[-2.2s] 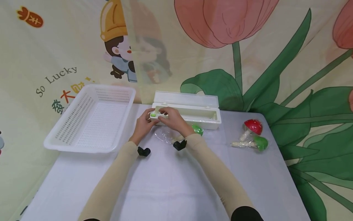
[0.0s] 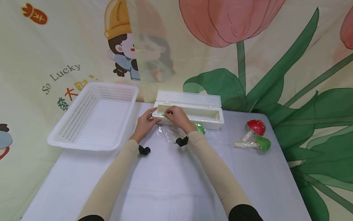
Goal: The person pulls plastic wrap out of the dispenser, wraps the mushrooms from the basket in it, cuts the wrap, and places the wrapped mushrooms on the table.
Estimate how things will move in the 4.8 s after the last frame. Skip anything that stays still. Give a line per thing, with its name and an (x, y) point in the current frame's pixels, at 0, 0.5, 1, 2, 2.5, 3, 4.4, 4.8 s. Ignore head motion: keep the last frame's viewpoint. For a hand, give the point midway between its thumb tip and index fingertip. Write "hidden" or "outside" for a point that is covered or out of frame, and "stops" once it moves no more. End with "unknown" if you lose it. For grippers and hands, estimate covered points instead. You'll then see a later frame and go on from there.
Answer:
green slide cutter: (163, 114) (166, 114) (165, 114) (175, 115) (185, 116) (187, 117) (205, 118) (206, 118)
right hand: (163, 115) (166, 115) (165, 115) (174, 116) (184, 117) (187, 117) (205, 119) (206, 119)

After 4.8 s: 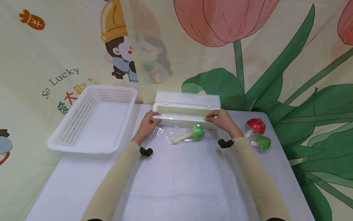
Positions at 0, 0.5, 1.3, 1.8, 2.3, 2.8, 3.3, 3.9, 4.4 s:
green-capped toy mushroom: (192, 133) (192, 133) (192, 133) (192, 133) (192, 133) (192, 133) (191, 134) (191, 140) (191, 145)
green slide cutter: (205, 118) (210, 119) (216, 119) (220, 120) stops
clear plastic wrap sheet: (177, 133) (177, 133) (177, 133) (177, 133) (177, 133) (177, 133) (180, 133) (185, 139) (185, 142)
left hand: (159, 117) (159, 117) (159, 118) (160, 117) (153, 117) (158, 122) (177, 139) (177, 147) (177, 151)
right hand: (205, 119) (210, 119) (217, 120) (221, 120) (221, 120) (215, 127) (200, 132) (201, 139) (202, 144)

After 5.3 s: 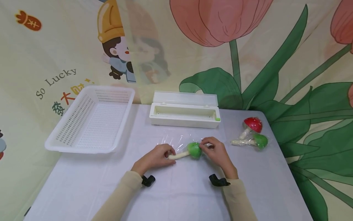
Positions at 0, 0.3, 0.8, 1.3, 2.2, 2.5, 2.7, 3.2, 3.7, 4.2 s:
green-capped toy mushroom: (188, 152) (187, 151) (186, 147) (186, 148) (186, 148) (186, 149) (186, 147) stops
left hand: (173, 160) (172, 158) (170, 157) (169, 156) (168, 153) (168, 153) (168, 151) (168, 150) (166, 149) (166, 147)
right hand: (199, 146) (197, 143) (198, 139) (197, 144) (197, 146) (196, 148) (197, 145) stops

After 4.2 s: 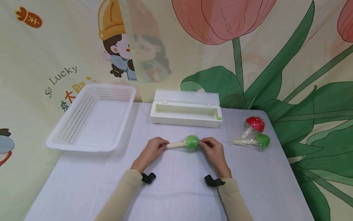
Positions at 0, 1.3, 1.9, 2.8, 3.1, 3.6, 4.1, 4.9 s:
green-capped toy mushroom: (186, 144) (188, 144) (192, 142) (207, 137) (214, 135) (222, 131) (228, 126) (230, 122)
clear plastic wrap sheet: (183, 144) (185, 144) (189, 142) (204, 137) (211, 136) (220, 132) (226, 127) (229, 125)
left hand: (167, 146) (169, 145) (172, 144) (189, 141) (196, 140) (205, 137) (212, 135) (221, 139)
right hand: (199, 143) (199, 140) (204, 138) (220, 132) (227, 130) (234, 124) (238, 118) (241, 115)

